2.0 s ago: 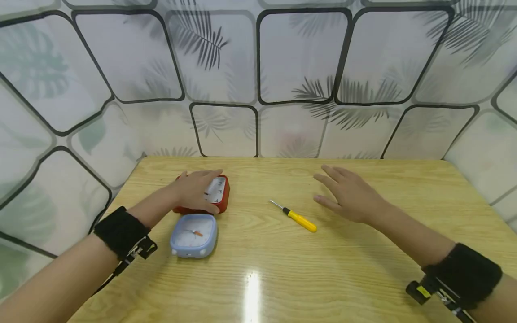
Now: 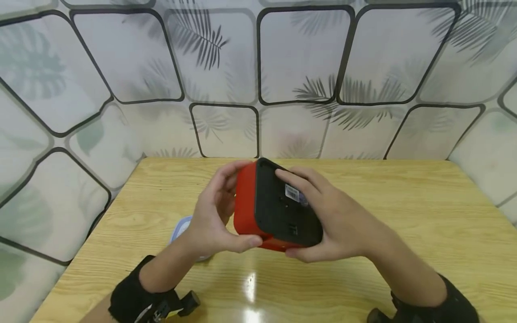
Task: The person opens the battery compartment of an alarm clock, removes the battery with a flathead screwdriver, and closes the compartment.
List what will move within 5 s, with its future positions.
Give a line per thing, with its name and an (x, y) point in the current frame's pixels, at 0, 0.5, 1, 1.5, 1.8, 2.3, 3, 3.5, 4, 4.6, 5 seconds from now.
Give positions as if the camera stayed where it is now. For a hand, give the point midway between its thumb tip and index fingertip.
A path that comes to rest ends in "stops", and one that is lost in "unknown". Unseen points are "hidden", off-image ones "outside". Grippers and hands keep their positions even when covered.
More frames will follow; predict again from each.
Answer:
red alarm clock with black back: (277, 205) (283, 210) (283, 219) (277, 227) (274, 235) (276, 246) stops
black battery cover: (290, 221) (295, 223) (293, 230) (286, 235) (279, 242) (281, 251) (280, 253) (279, 252) (279, 252) (278, 251) hidden
left hand: (256, 195) (263, 200) (267, 210) (269, 220) (266, 229) (269, 241) (268, 246) (265, 241) unknown
right hand: (281, 214) (287, 215) (285, 224) (278, 231) (272, 237) (275, 247) (275, 246) (282, 257) stops

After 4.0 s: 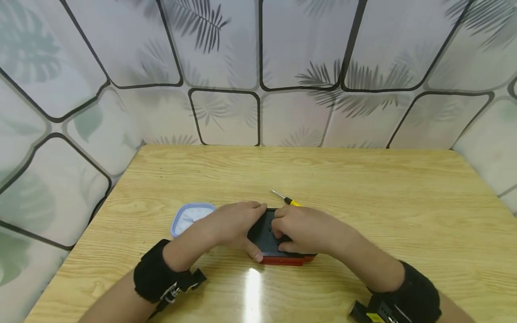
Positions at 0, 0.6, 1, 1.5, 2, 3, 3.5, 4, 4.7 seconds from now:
right hand: (282, 245) (283, 245) (285, 246) (283, 241) (282, 242) (281, 241) (284, 240) (283, 238) (284, 230)

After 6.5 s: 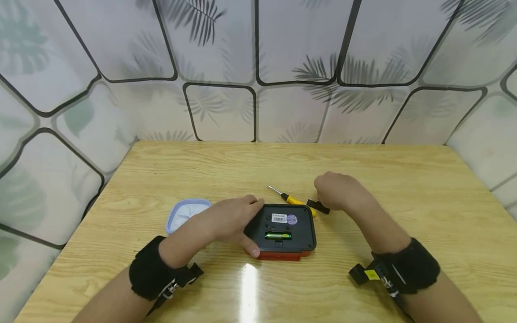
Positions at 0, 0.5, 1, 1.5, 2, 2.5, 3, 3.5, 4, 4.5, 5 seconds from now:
yellow-handled screwdriver: (292, 200) (292, 200) (292, 200) (291, 199) (294, 198) (301, 188) (277, 207) (268, 217) (266, 219) (265, 213) (257, 216)
left hand: (263, 226) (263, 226) (263, 226) (262, 226) (262, 226) (263, 226) (263, 225) (265, 228) (261, 233) (272, 204) (261, 204)
right hand: (322, 197) (311, 196) (297, 202) (304, 202) (310, 205) (293, 175) (275, 194) (262, 207) (259, 213) (260, 205) (274, 201)

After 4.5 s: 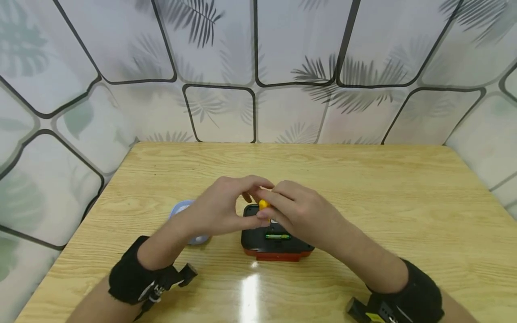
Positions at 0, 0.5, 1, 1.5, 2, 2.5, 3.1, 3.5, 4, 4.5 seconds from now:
yellow-handled screwdriver: (264, 214) (256, 217) (248, 218) (237, 220) (243, 219) (241, 218) (239, 226) (240, 230) (249, 228) (255, 230)
left hand: (271, 205) (260, 205) (243, 213) (230, 217) (243, 219) (239, 220) (235, 227) (237, 235) (250, 235) (256, 237)
right hand: (259, 206) (273, 202) (294, 231) stops

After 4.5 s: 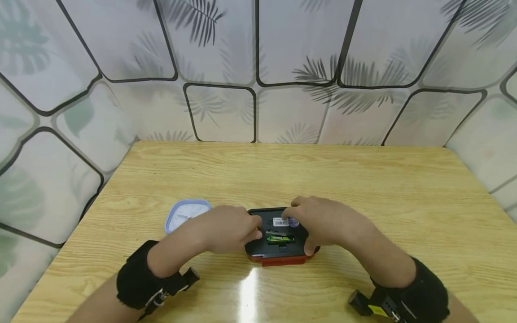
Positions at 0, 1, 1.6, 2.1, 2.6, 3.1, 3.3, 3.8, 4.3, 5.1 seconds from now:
yellow-handled screwdriver: (255, 230) (235, 228) (238, 227) (239, 228) (244, 226) (258, 229) (259, 230) (231, 218) (237, 197) (236, 218)
left hand: (256, 237) (237, 237) (239, 237) (240, 237) (246, 235) (257, 239) (256, 240) (233, 228) (236, 207) (233, 219)

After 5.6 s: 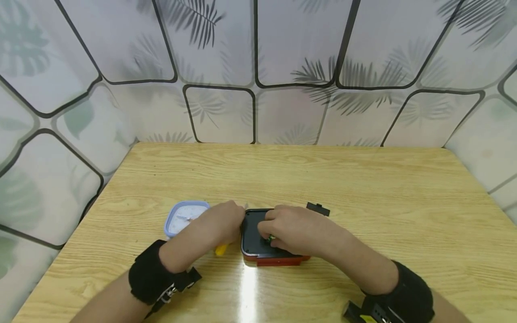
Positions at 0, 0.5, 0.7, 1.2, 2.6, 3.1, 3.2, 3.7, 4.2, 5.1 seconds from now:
yellow-handled screwdriver: (230, 233) (228, 253) stops
green battery: (274, 238) (274, 238) (274, 237) (274, 238) (276, 238) (281, 228) (285, 224) (300, 208) (310, 200) (317, 196)
left hand: (235, 228) (246, 209) (259, 214) (267, 236) stops
right hand: (271, 244) (271, 244) (271, 243) (271, 243) (277, 241) (281, 234) (284, 229) (300, 212) (310, 203) (318, 193)

